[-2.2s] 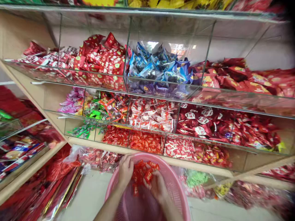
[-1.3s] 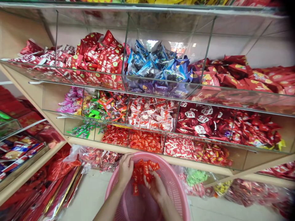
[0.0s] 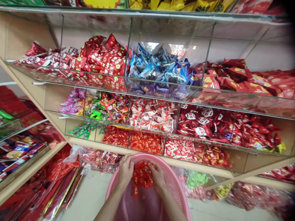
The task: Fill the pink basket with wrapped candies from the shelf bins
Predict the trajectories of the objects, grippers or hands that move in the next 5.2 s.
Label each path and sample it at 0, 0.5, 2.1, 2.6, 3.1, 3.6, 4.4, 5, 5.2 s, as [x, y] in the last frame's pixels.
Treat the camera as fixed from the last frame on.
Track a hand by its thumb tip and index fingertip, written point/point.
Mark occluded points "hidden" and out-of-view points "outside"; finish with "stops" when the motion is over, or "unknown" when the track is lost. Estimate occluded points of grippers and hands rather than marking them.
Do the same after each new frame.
handful of red wrapped candies: [148, 174] [153, 175] [157, 179] [158, 179] hidden hidden hidden hidden hidden
right hand: [148, 163]/[150, 162] [158, 164]/[155, 166] [162, 181]/[163, 178] [166, 178]/[167, 181] [148, 148]/[153, 139] [144, 150]/[153, 139] [145, 149]/[152, 141] [144, 151]/[151, 143] [148, 150]/[151, 145]

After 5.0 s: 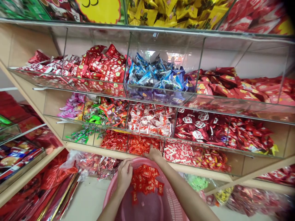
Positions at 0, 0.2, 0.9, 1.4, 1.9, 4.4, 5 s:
handful of red wrapped candies: hidden hidden [153, 142] [163, 198] [165, 200] [166, 193] [162, 195]
right hand: [143, 156]/[150, 147] [147, 154]/[150, 149] [150, 140]/[149, 140] [157, 180]/[156, 181] [160, 180]/[158, 183] [162, 180]/[162, 182] [164, 187]/[164, 187]

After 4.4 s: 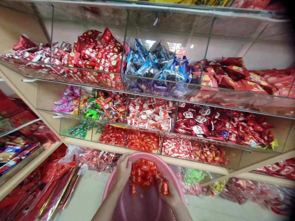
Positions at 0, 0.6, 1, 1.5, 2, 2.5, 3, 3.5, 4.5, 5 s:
handful of red wrapped candies: [164, 186] [160, 187] [158, 188] [157, 187] [159, 184] [160, 182] hidden hidden hidden hidden
right hand: [160, 174]/[160, 175] [162, 180]/[163, 180] [160, 189]/[161, 184] [159, 186]/[160, 185] [159, 188]/[163, 189] [159, 182]/[159, 182] [155, 178]/[154, 183] [152, 180]/[150, 183] [138, 146]/[147, 138] [143, 144]/[147, 138]

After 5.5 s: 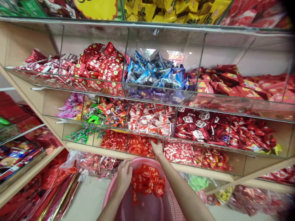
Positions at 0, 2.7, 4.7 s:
handful of red wrapped candies: [153, 142] [166, 194] hidden
right hand: [150, 139]/[153, 136] [164, 179]/[160, 178] unknown

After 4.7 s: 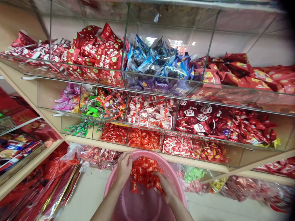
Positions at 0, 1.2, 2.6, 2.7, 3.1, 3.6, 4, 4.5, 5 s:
handful of red wrapped candies: hidden [156, 186] [157, 179] [157, 178] hidden hidden hidden hidden hidden

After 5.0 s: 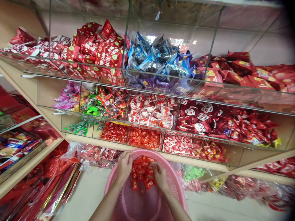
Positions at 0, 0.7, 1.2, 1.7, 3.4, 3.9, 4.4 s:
pink plastic basket: [146, 194] [145, 192] [145, 190] [144, 190] [144, 190] [144, 190] [143, 188]
right hand: [152, 165]/[151, 163] [151, 150]/[148, 146] [142, 142]/[156, 134] [139, 142]/[152, 136] [143, 145]/[151, 138] [149, 139]/[151, 137] [146, 137]/[151, 137]

